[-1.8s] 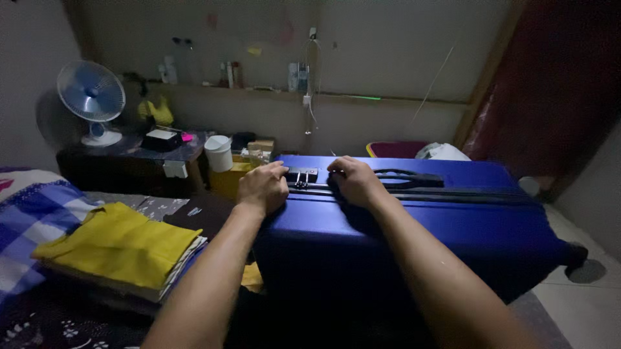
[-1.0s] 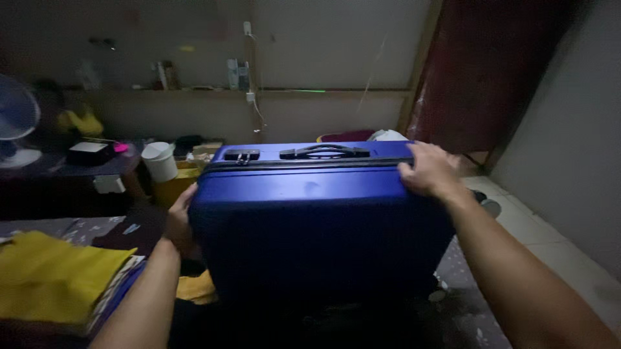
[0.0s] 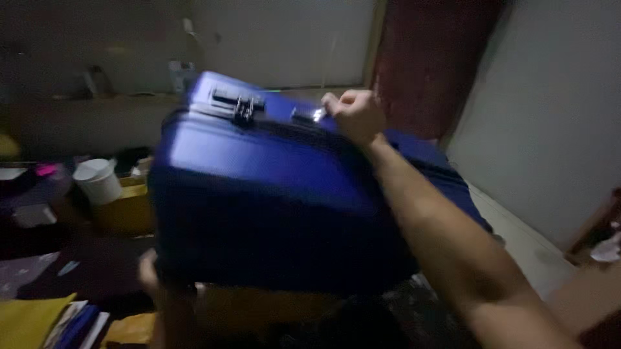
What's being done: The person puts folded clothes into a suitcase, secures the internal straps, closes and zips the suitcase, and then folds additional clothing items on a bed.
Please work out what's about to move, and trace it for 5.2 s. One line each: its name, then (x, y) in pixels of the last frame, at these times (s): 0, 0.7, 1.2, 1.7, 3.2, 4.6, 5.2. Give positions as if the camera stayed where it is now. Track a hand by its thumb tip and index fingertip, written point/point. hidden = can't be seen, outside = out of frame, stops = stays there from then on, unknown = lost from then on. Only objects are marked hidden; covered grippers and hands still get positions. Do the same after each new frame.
blue hard-shell suitcase: (306, 199) (420, 183) outside outside outside outside outside
left hand: (183, 201)/(172, 192) (405, 118)/(336, 79) outside outside outside outside (323, 348)/outside
right hand: (327, 97)/(336, 111) (620, 204)/(608, 195) outside outside outside (393, 330)/(386, 329) (396, 343)/(386, 337)

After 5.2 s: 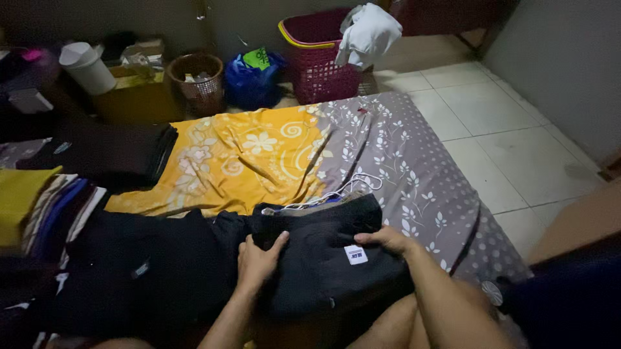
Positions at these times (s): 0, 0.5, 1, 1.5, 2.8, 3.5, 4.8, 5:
stack of folded dark shorts with white label: (325, 254) (362, 218) (353, 216) (367, 172) (374, 172) (390, 187) stops
folded black T-shirt with gray lettering: (150, 267) (150, 267) (150, 267) (150, 267) (150, 267) (150, 267) (210, 255) (205, 264)
left hand: (286, 235)/(257, 236) (293, 222)/(275, 223) (313, 181)/(313, 191) (334, 124)/(330, 146) (370, 168)/(367, 148) (285, 184)/(278, 167) (176, 230)/(155, 214) (163, 254)/(146, 252)
right hand: (357, 239)/(352, 233) (397, 206)/(400, 206) (388, 190)/(409, 180) (420, 152)/(414, 168) (366, 176)/(384, 147) (362, 187)/(378, 163) (222, 253)/(235, 227) (219, 252)/(228, 229)

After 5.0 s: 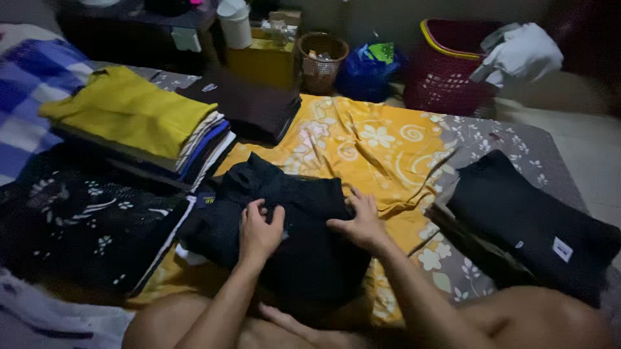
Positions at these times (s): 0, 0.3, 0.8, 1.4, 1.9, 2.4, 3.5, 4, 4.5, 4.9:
folded black T-shirt with gray lettering: (301, 233) (330, 240) (356, 240) (340, 247) (282, 137) (303, 81) (250, 98) (240, 103) stops
black printed long-sleeved garment: (228, 208) (228, 208) (228, 208) (228, 208) (228, 208) (228, 208) (228, 208) (228, 208) (281, 239) (318, 221)
folded brown polo and white shirt stack: (194, 228) (194, 228) (194, 228) (194, 228) (194, 228) hidden hidden hidden (191, 260) (249, 218)
left hand: (276, 210)/(259, 201) (343, 242)/(311, 214) (318, 204)/(346, 212) (302, 207)/(330, 207) (214, 240)/(247, 233) (232, 100)/(239, 100) (230, 102)/(208, 80) (292, 187)/(282, 164) (247, 238)/(246, 262) (305, 204)/(289, 224)
right hand: (327, 227)/(336, 208) (330, 252)/(333, 234) (373, 231)/(381, 208) (358, 223)/(351, 213) (319, 77)/(325, 62) (334, 47)/(335, 34) (281, 114)/(297, 84) (326, 196)/(331, 184) (313, 229)/(322, 204) (362, 219)/(368, 200)

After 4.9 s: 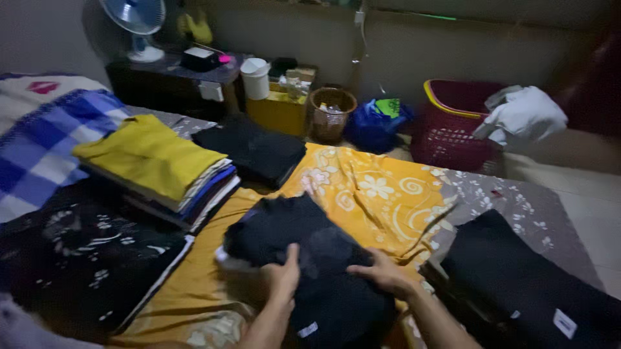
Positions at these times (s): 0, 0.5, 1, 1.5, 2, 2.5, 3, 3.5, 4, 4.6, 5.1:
black printed long-sleeved garment: (315, 267) (376, 236) (384, 266) (413, 313) (413, 321) (391, 301) (417, 346) (437, 332) outside (325, 279) (367, 249)
folded brown polo and white shirt stack: (233, 258) (312, 201) (303, 204) (350, 201) stops
left hand: (295, 248)/(280, 267) (323, 260)/(308, 266) (327, 283)/(313, 284) (335, 297)/(314, 295) (333, 258)/(347, 272) (333, 256)/(342, 259) (335, 243)/(350, 243) (310, 264)/(323, 264) (317, 249)/(343, 251) (205, 185)/(229, 191) (272, 276)/(257, 261)
right hand: (347, 269)/(357, 249) (397, 262)/(397, 259) (392, 278)/(401, 271) (389, 286)/(392, 258) (383, 298)/(367, 272) (408, 293)/(387, 262) (378, 289)/(365, 236) (413, 190)/(394, 187) (419, 189)/(409, 178) (379, 167)/(373, 169) (423, 256)/(420, 252)

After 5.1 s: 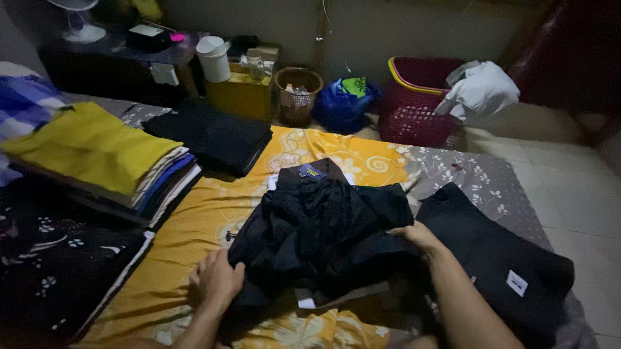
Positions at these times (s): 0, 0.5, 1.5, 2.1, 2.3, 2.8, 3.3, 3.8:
black printed long-sleeved garment: (320, 238) (280, 233) (286, 245) (312, 250) (322, 248) (306, 244) (323, 249) (302, 249)
left hand: (241, 267)/(224, 253) (132, 211)/(119, 181) (297, 235)/(267, 235) (522, 238)/(479, 205) (490, 284)/(506, 249) (357, 254)/(352, 229) (372, 271)/(366, 234) (356, 258)/(344, 225)
right hand: (392, 232)/(390, 229) (363, 238)/(361, 234) (320, 288)/(309, 241) (494, 210)/(495, 205) (525, 224)/(539, 224) (393, 230)/(376, 199) (466, 218)/(473, 191) (444, 283)/(445, 242)

